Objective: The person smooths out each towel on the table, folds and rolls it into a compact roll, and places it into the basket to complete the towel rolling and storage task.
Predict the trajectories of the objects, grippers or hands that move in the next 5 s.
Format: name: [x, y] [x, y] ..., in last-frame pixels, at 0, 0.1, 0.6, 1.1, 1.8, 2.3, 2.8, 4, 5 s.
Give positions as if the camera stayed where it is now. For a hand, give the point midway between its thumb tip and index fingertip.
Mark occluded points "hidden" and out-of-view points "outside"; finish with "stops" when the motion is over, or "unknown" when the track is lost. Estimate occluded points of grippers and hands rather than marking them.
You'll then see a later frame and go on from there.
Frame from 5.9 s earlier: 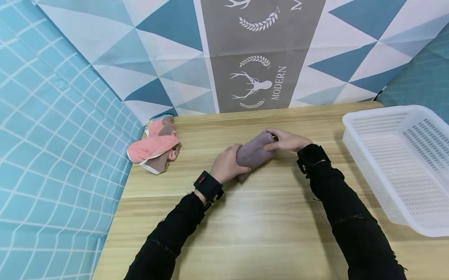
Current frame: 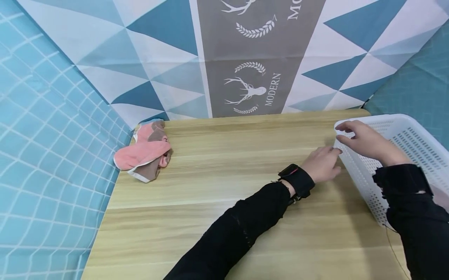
pink and brown bear towel: [146, 152] [146, 152] [146, 152] [146, 152] [146, 152] [146, 152] [139, 145] [201, 156] [210, 152]
left hand: [338, 159] [330, 159] [290, 159] [266, 162] [226, 160] [199, 156] [158, 144] [202, 154] [192, 140]
right hand: [334, 132] [328, 134] [299, 150] [278, 160] [243, 161] [221, 163] [216, 164] [202, 156] [234, 144]

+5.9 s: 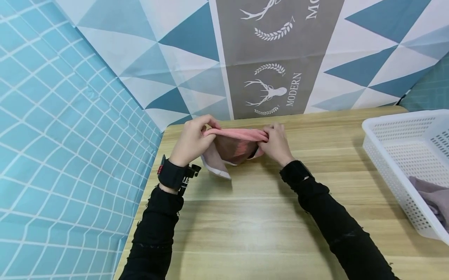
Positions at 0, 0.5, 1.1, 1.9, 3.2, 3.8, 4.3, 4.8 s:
pink and brown bear towel: [234, 147] [237, 147] [234, 145] [239, 149] [251, 174] stops
left hand: [212, 129] [205, 127] [185, 126] [160, 132] [191, 152] [184, 197] [181, 204] [176, 205]
right hand: [258, 139] [265, 131] [270, 138] [307, 126] [299, 143] [315, 189] [317, 203] [323, 201]

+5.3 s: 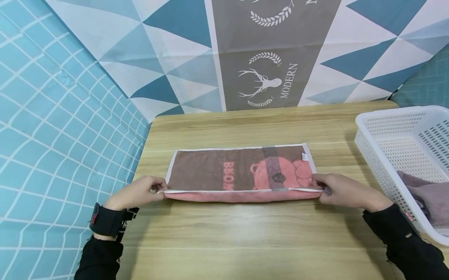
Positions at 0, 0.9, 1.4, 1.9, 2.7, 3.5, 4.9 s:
pink and brown bear towel: [241, 175] [240, 167] [239, 164] [239, 164] [241, 164] [247, 161] [267, 153]
left hand: [160, 195] [163, 156] [167, 150] [168, 147] [183, 173] [183, 183] [205, 187]
right hand: [322, 193] [308, 152] [302, 146] [299, 142] [278, 161] [292, 152] [206, 192]

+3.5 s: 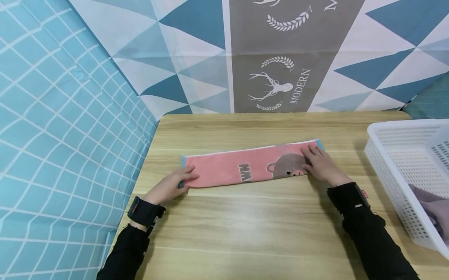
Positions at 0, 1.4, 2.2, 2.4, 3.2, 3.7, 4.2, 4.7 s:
pink and brown bear towel: [254, 164] [275, 158] [276, 160] [276, 160] [277, 160] [278, 159] [273, 160] [272, 160]
left hand: [189, 183] [212, 189] [215, 180] [217, 180] [212, 182] [213, 177] [217, 178] [217, 175]
right hand: [301, 157] [213, 193] [226, 197] [229, 199] [219, 202] [222, 193] [225, 195] [229, 194]

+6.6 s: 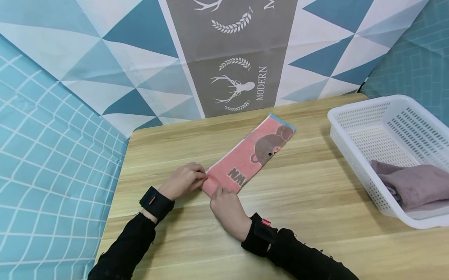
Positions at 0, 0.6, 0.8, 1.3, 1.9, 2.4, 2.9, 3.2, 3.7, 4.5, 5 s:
pink and brown bear towel: [248, 156] [246, 156] [246, 157] [246, 156] [245, 155] [245, 154] [240, 157] [237, 160] [235, 160] stops
left hand: [202, 181] [201, 184] [202, 185] [208, 182] [209, 177] [212, 183] [213, 185] [214, 184] [215, 187] stops
right hand: [216, 199] [209, 195] [213, 197] [219, 193] [222, 190] [227, 187] [232, 190] [235, 191] [235, 190] [239, 187] [231, 190]

